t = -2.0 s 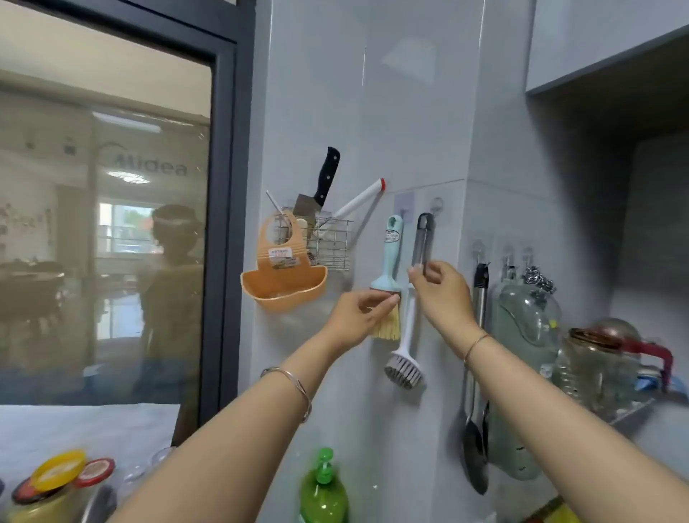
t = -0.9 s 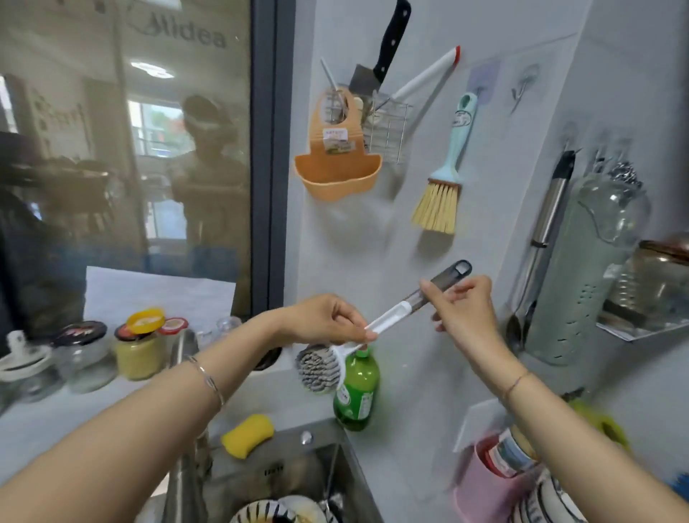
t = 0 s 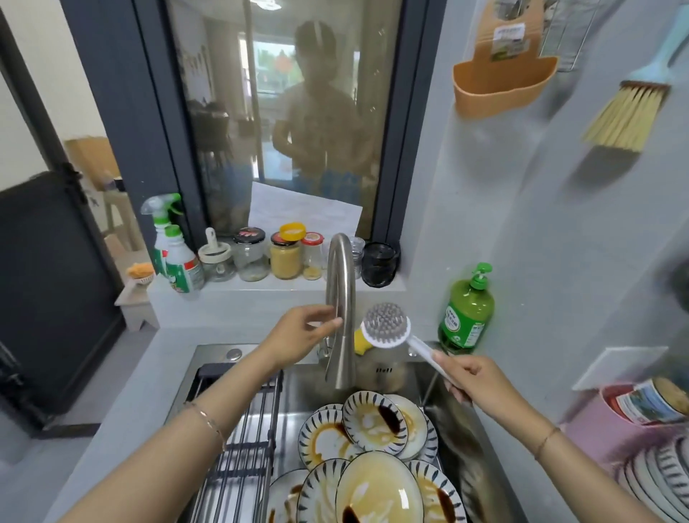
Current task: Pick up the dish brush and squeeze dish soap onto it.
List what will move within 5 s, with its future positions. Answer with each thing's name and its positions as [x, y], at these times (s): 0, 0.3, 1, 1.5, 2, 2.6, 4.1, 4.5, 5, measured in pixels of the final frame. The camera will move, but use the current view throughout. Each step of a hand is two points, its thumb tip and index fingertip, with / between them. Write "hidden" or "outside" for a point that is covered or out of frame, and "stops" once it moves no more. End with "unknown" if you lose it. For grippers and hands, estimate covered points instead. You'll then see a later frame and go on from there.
white dish brush with grey handle: [428, 355] [441, 391] [459, 416] [442, 393] [445, 388] [438, 383] [461, 408] [483, 391] [481, 352]
curved steel faucet spout: [341, 270] [349, 245] [376, 236] [376, 236] [376, 236] [376, 236] [381, 238] [379, 228] [371, 222]
left hand: [349, 321]/[335, 310] [375, 338]/[369, 333] [381, 318]/[382, 341] [334, 325]/[347, 340] [328, 329]/[340, 334] [324, 338]/[333, 357] [426, 319]/[416, 304] [430, 284]/[415, 279] [452, 299]/[451, 313]
right hand: [433, 353]/[449, 390] [446, 397]/[438, 413] [460, 402]/[451, 419] [441, 371]/[435, 401] [441, 369]/[442, 398] [433, 366]/[437, 397] [459, 388]/[455, 415] [477, 364]/[473, 386] [480, 327]/[480, 331]

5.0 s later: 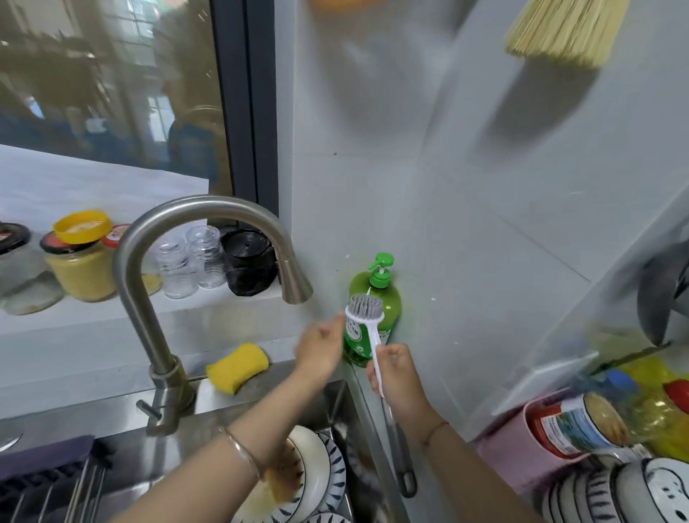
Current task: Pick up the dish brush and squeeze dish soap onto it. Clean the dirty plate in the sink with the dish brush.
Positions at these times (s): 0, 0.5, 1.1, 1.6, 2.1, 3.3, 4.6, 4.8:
white dish brush with grey handle: [381, 386] [360, 363] [370, 349] [368, 347] [363, 350] [331, 405] [313, 491] [312, 490]
small white plate with blue striped rim: [269, 482] [269, 482] [269, 482] [269, 482] [269, 482] [269, 482] [260, 479] [267, 466]
left hand: [341, 314]/[340, 334] [358, 309]/[359, 317] [369, 299]/[373, 299] [370, 298]/[375, 296] [366, 303]/[370, 296] [322, 353]/[325, 354] [219, 484]/[226, 488] [224, 458]/[231, 467]
right hand: [380, 348]/[379, 355] [399, 253]/[393, 254] [377, 256]/[360, 271] [381, 258]/[367, 269] [373, 257]/[360, 270] [345, 363]/[343, 379] [310, 464]/[291, 477] [308, 462]/[287, 473]

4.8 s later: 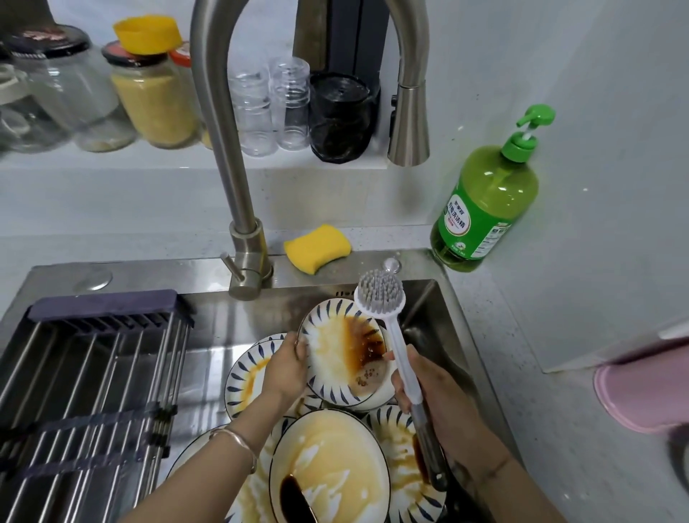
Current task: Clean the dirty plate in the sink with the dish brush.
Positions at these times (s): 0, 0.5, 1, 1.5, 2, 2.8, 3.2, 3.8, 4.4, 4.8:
white dish brush with grey handle: [409, 380] [415, 380] [410, 393] [394, 376] [378, 383] [380, 369] [378, 379] [382, 405] [402, 418] [427, 405]
small white plate with blue striped rim: [343, 352] [334, 340] [334, 330] [347, 339] [359, 343] [371, 331] [362, 337] [343, 330] [332, 327] [330, 334]
left hand: [301, 336]/[307, 346] [304, 321]/[311, 318] [277, 317]/[291, 305] [277, 329]/[295, 318] [278, 327]/[299, 323] [287, 314]/[315, 309] [272, 317]/[306, 321] [258, 315]/[294, 321] [244, 317]/[278, 315] [244, 327]/[272, 321]
right hand: [407, 351]/[378, 358] [414, 352]/[382, 357] [398, 368]/[380, 356] [380, 368]/[352, 338] [349, 356]/[320, 320] [357, 335]/[339, 284] [347, 352]/[318, 316] [350, 389]/[312, 359] [372, 410]/[348, 373] [399, 391]/[371, 360]

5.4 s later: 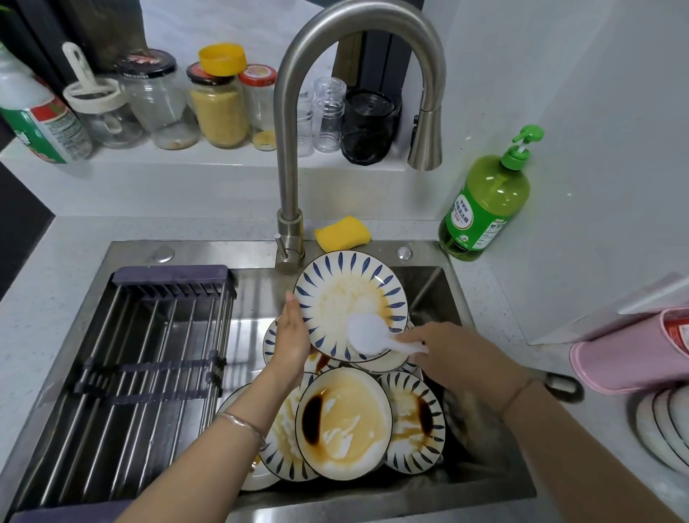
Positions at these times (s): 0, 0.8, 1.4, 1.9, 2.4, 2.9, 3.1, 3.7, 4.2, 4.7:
white dish brush with grey handle: [431, 352] [434, 332] [406, 322] [397, 320] [421, 324] [413, 325] [398, 370] [388, 331] [412, 340] [425, 347]
small white plate with blue striped rim: [351, 306] [356, 307] [372, 307] [372, 309] [352, 305] [357, 319] [349, 315] [364, 320] [336, 312] [336, 313]
left hand: [291, 289]/[310, 289] [296, 290]/[319, 291] [308, 290]/[332, 293] [301, 287]/[330, 292] [288, 285]/[309, 285] [293, 299]/[322, 304] [285, 296]/[314, 304] [297, 303]/[330, 312] [276, 291]/[301, 291] [275, 299]/[299, 299]
right hand: [412, 343]/[391, 325] [416, 332]/[417, 318] [389, 313]/[372, 289] [382, 312]/[365, 283] [419, 318]/[404, 285] [413, 323]/[392, 298] [385, 363]/[360, 343] [371, 323]/[357, 300] [413, 333]/[393, 307] [414, 339]/[399, 316]

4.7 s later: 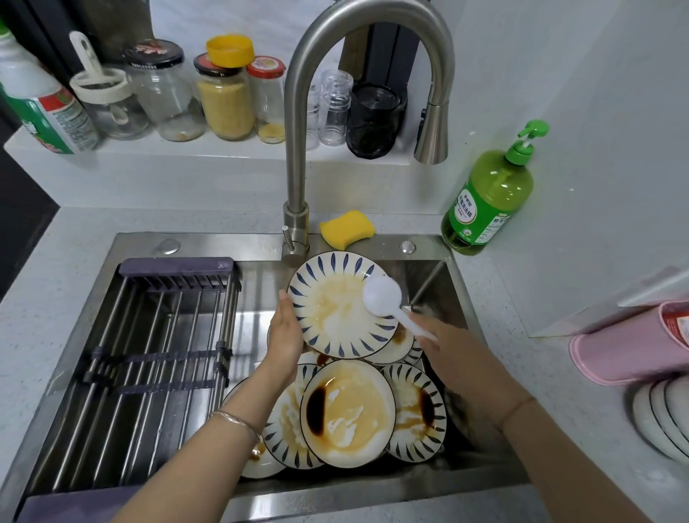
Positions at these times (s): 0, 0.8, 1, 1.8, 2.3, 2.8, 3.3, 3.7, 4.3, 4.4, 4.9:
white dish brush with grey handle: [431, 338] [438, 342] [432, 339] [403, 345] [415, 326] [415, 320] [430, 329] [430, 338] [428, 334] [431, 330] [451, 310]
small white plate with blue striped rim: [342, 304] [380, 320] [370, 318] [345, 324] [341, 325] [347, 330] [340, 328] [333, 324] [343, 303] [346, 304] [372, 312]
left hand: [282, 290]/[306, 291] [393, 377]/[382, 311] [363, 369]/[392, 320] [352, 327]/[338, 296] [349, 327]/[338, 287] [355, 331]/[344, 286] [343, 328]/[330, 275] [333, 320]/[319, 270] [334, 307]/[327, 290] [335, 308]/[328, 291] [356, 312]/[346, 281]
right hand: [419, 330]/[405, 307] [411, 314]/[412, 331] [403, 311]/[405, 328] [383, 338]/[358, 306] [396, 312]/[373, 289] [396, 309]/[375, 285] [421, 317]/[399, 305] [421, 323]/[402, 306] [392, 309]/[397, 319] [391, 306]/[399, 314] [404, 311]/[412, 297]

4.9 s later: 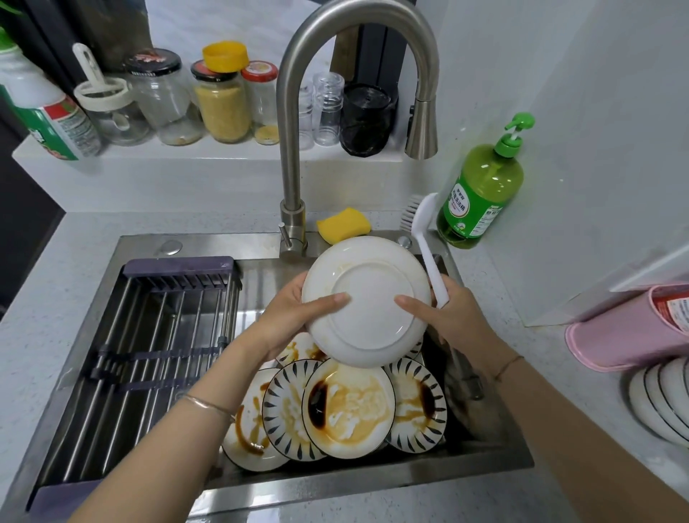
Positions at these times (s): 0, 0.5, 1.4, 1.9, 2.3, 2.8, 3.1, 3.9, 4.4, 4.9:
white dish brush with grey handle: [442, 298] [440, 303] [402, 328] [434, 334] [428, 339] [420, 330] [407, 362] [426, 349] [461, 308] [428, 324]
small white plate with blue striped rim: [366, 301] [337, 308] [335, 306] [322, 301] [317, 301] [309, 292] [311, 292] [334, 284] [359, 306] [358, 302]
left hand: [350, 301]/[341, 272] [340, 313]/[333, 280] [335, 304]/[322, 270] [314, 292]/[302, 265] [300, 291]/[292, 271] [284, 285]/[284, 278] [287, 287]/[282, 277] [309, 278]/[308, 273] [333, 291]/[328, 279] [334, 284]/[330, 274]
right hand: [397, 299]/[405, 286] [419, 296]/[408, 261] [384, 318]/[362, 285] [416, 326]/[406, 298] [413, 333]/[398, 305] [401, 321]/[387, 292] [391, 351]/[380, 312] [419, 361]/[409, 311] [443, 298]/[431, 266] [414, 315]/[395, 281]

